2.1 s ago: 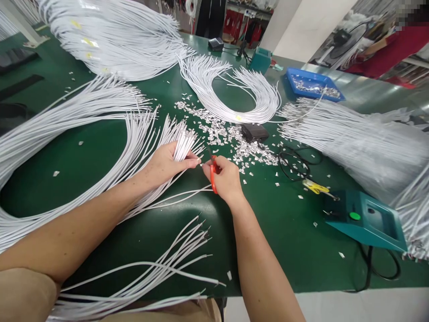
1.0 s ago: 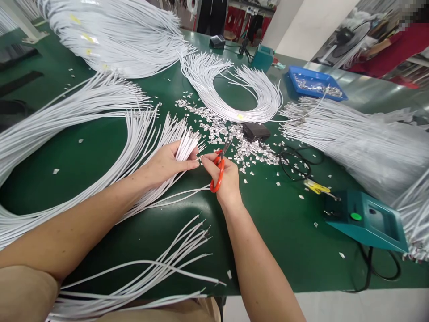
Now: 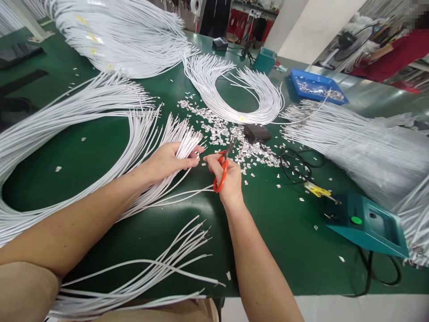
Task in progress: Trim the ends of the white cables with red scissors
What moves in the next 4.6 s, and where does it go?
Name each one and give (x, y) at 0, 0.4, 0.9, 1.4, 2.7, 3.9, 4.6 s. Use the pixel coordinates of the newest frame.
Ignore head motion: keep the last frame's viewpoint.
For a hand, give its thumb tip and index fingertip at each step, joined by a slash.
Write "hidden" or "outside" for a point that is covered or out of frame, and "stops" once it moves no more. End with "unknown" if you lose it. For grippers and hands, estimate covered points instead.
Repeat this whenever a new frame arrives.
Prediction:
red-handled scissors: (223, 167) (207, 170) (221, 168) (220, 167) (207, 168) (230, 166) (212, 168)
right hand: (207, 157)/(205, 163) (207, 167)/(209, 173) (205, 160)/(201, 157) (203, 161)/(202, 160) (208, 165)/(211, 172) (209, 158)/(208, 156) (208, 166)/(210, 171)

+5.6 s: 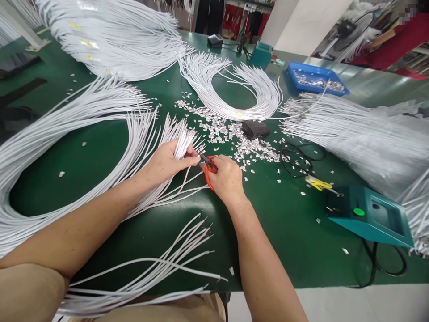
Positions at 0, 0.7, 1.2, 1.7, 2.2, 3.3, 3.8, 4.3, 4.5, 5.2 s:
red-handled scissors: (208, 167) (224, 163) (221, 162) (228, 161) (230, 162) (226, 162) (209, 167) stops
right hand: (205, 164)/(210, 172) (206, 156)/(204, 155) (203, 157)/(204, 160) (212, 150)/(210, 157) (219, 149)/(217, 152) (208, 153)/(205, 157) (203, 164)/(209, 173) stops

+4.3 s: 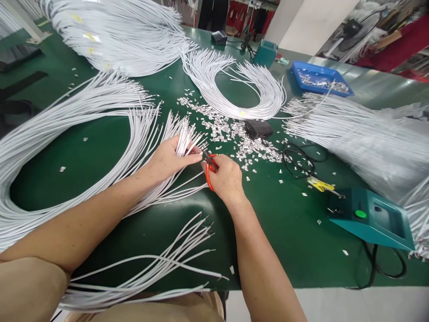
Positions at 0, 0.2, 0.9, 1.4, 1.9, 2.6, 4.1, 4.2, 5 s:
red-handled scissors: (209, 166) (208, 166) (208, 166) (210, 165) (226, 162) (225, 160) (226, 164) (220, 165) (210, 165)
left hand: (202, 156)/(196, 151) (202, 157)/(196, 152) (201, 157)/(197, 150) (201, 156)/(195, 151) (203, 159)/(198, 155) (205, 161)/(205, 148) (205, 161)/(195, 157) stops
right hand: (206, 163)/(210, 172) (205, 164)/(209, 171) (205, 162)/(210, 171) (206, 162)/(209, 168) (208, 156)/(207, 155) (210, 152)/(210, 159) (212, 158)/(211, 160) (213, 160)/(215, 164) (208, 162)/(213, 170)

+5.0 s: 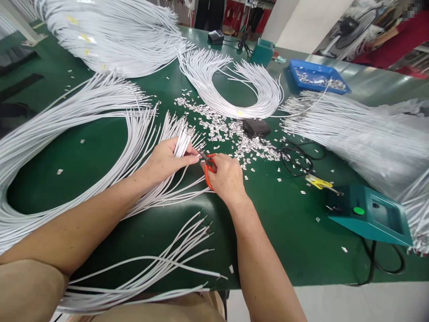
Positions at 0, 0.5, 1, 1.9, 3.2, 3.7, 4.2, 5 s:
red-handled scissors: (208, 165) (207, 166) (221, 160) (225, 158) (225, 160) (224, 161) (207, 166) (224, 161)
right hand: (206, 162)/(211, 170) (206, 164)/(210, 171) (204, 157)/(204, 157) (213, 151)/(212, 155) (207, 150)/(204, 154) (207, 154)/(207, 160) (203, 164)/(208, 172) (207, 154)/(205, 154)

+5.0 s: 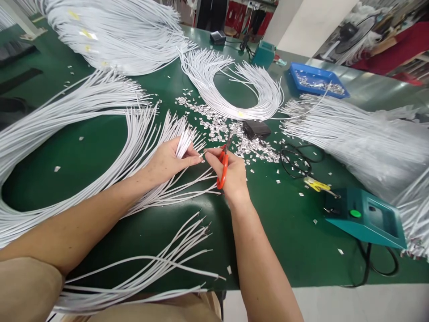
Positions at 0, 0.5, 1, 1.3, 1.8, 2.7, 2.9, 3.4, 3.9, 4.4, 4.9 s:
red-handled scissors: (224, 162) (224, 161) (222, 160) (237, 159) (221, 162) (208, 167) (208, 167) (215, 165) (226, 160) (223, 161) (229, 160)
left hand: (202, 158)/(193, 154) (202, 159)/(196, 157) (203, 161)/(194, 157) (204, 158)/(205, 158) (203, 159)/(195, 157) (199, 155)/(191, 154) (200, 158)/(191, 154) (199, 155)/(191, 154) (202, 159)/(195, 158) (202, 161)/(194, 157) (205, 160)/(204, 157)
right hand: (207, 154)/(205, 155) (206, 155)/(204, 155) (209, 154)/(207, 157) (224, 147)/(221, 149) (207, 153)/(205, 160) (205, 165)/(210, 174) (204, 164)/(210, 173) (209, 163)/(210, 168) (207, 155)/(205, 154) (208, 155)/(205, 156) (217, 149)/(212, 151)

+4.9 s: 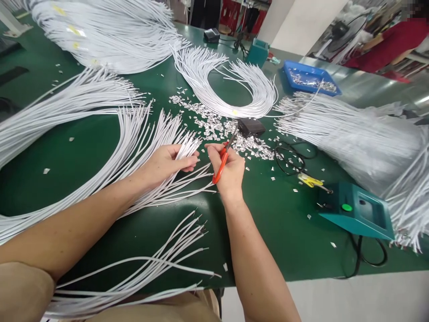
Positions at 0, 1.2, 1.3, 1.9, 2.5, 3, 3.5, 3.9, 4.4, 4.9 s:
red-handled scissors: (224, 157) (223, 157) (222, 158) (214, 165) (204, 165) (205, 164) (222, 158) (222, 157) (217, 160) (228, 156)
left hand: (200, 158)/(199, 156) (198, 154)/(193, 152) (198, 157)/(190, 153) (195, 157)/(186, 151) (194, 157)/(187, 152) (193, 154)/(185, 151) (198, 158)/(188, 155) (199, 159)/(190, 156) (197, 160)/(187, 154) (199, 160)/(199, 158)
right hand: (212, 146)/(207, 149) (204, 148)/(204, 151) (203, 149)/(203, 151) (204, 157)/(205, 162) (202, 162)/(207, 171) (202, 161)/(207, 170) (204, 152)/(203, 153) (203, 152)/(201, 152) (202, 150)/(199, 154) (216, 147)/(211, 147)

